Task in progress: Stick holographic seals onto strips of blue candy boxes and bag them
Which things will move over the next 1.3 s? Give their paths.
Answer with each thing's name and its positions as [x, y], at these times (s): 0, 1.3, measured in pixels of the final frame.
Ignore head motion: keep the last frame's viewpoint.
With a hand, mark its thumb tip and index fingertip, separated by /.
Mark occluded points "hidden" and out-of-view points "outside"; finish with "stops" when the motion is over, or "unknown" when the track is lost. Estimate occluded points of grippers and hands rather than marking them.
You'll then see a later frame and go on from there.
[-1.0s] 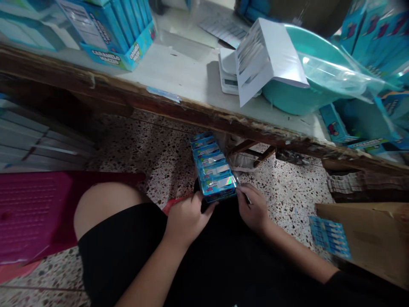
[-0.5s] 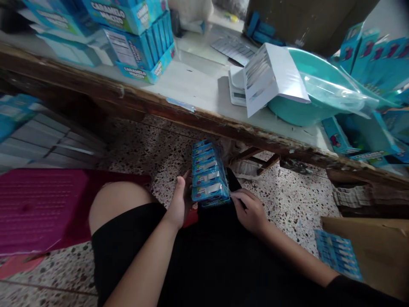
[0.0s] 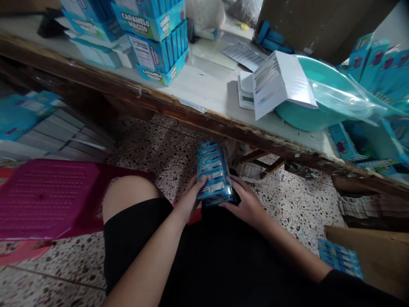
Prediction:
right hand: [221, 204]/[224, 178] [215, 169]/[217, 161]

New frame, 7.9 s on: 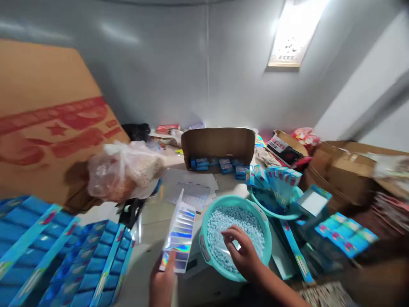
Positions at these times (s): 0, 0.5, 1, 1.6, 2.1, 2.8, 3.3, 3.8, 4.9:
folded sheet of holographic seals: hidden [164, 229] [184, 232] [168, 224] [154, 196] [141, 238] [115, 252] [106, 257] [167, 242]
right hand: [222, 240]/[217, 238] [176, 221]/[177, 214] [179, 214]/[183, 209] [148, 226]/[159, 215] [125, 232]/[139, 209] [160, 236]/[155, 231] [137, 249]/[135, 262] [136, 245]/[129, 248] outside

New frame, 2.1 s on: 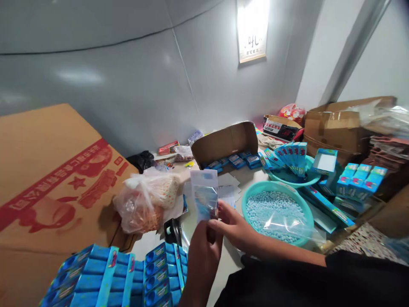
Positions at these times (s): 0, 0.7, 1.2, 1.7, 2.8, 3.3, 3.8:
strip of blue candy boxes: [163, 275] [163, 275] [163, 275] [163, 275] [163, 275] [163, 287] [188, 260]
folded sheet of holographic seals: [205, 198] [211, 234] [199, 250] [193, 256] [225, 236] stops
holographic seal: hidden hidden hidden hidden outside [164, 293] [204, 247]
left hand: [218, 228]/[216, 227] [199, 239]/[198, 233] [211, 243]/[217, 227] [212, 251]/[218, 240] outside outside [198, 281]/[202, 277]
right hand: [211, 224]/[207, 207] [231, 223]/[225, 221] [221, 236]/[223, 247] [219, 233]/[213, 239] outside [156, 289]/[163, 289] [197, 246]/[202, 241]

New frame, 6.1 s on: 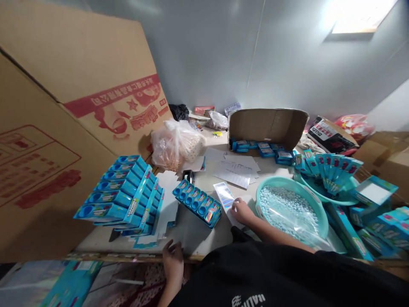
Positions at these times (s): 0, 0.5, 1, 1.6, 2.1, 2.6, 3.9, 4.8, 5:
folded sheet of holographic seals: [229, 205] [229, 193] [203, 208] [205, 227] [204, 221] [240, 197] stops
holographic seal: hidden hidden hidden hidden hidden [187, 211] [203, 206] [200, 209] [201, 209]
right hand: [232, 209]/[232, 211] [240, 205]/[234, 192] [224, 213]/[223, 218] [217, 218]/[214, 224] [216, 212]/[213, 220] [246, 189]/[242, 193] [199, 204]/[202, 202] stops

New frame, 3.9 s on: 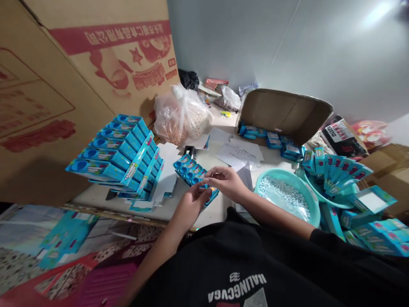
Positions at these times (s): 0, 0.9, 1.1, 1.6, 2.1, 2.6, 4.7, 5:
folded sheet of holographic seals: [245, 181] [245, 181] [245, 181] [245, 181] [245, 181] [245, 181] [174, 194] [193, 189]
left hand: [211, 187]/[206, 183] [203, 190]/[198, 200] [201, 192]/[196, 201] [201, 190]/[195, 200] [199, 191]/[196, 197] [198, 195]/[192, 207] [205, 189]/[195, 169] [204, 186]/[202, 172]
right hand: [203, 181]/[205, 180] [200, 180]/[204, 180] [202, 183]/[205, 182] [206, 182]/[203, 176] [207, 184]/[207, 178] [209, 183]/[215, 180] unknown

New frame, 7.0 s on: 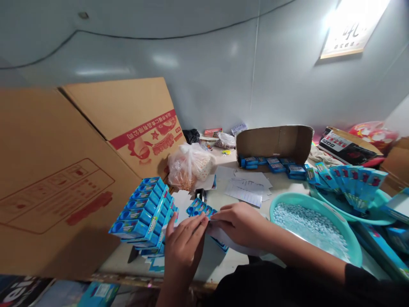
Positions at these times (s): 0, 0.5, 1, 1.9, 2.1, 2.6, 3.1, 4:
folded sheet of holographic seals: [220, 234] [226, 241] [226, 239] [243, 209] [253, 228] [251, 224] stops
holographic seal: hidden hidden hidden [200, 230] [203, 237] [200, 228] [205, 221] [205, 225]
left hand: [201, 232]/[210, 221] [203, 233]/[210, 224] [207, 230]/[211, 220] [197, 231]/[195, 232] [196, 233]/[190, 232] [203, 237]/[200, 218] [208, 227]/[205, 224] [203, 229]/[205, 236]

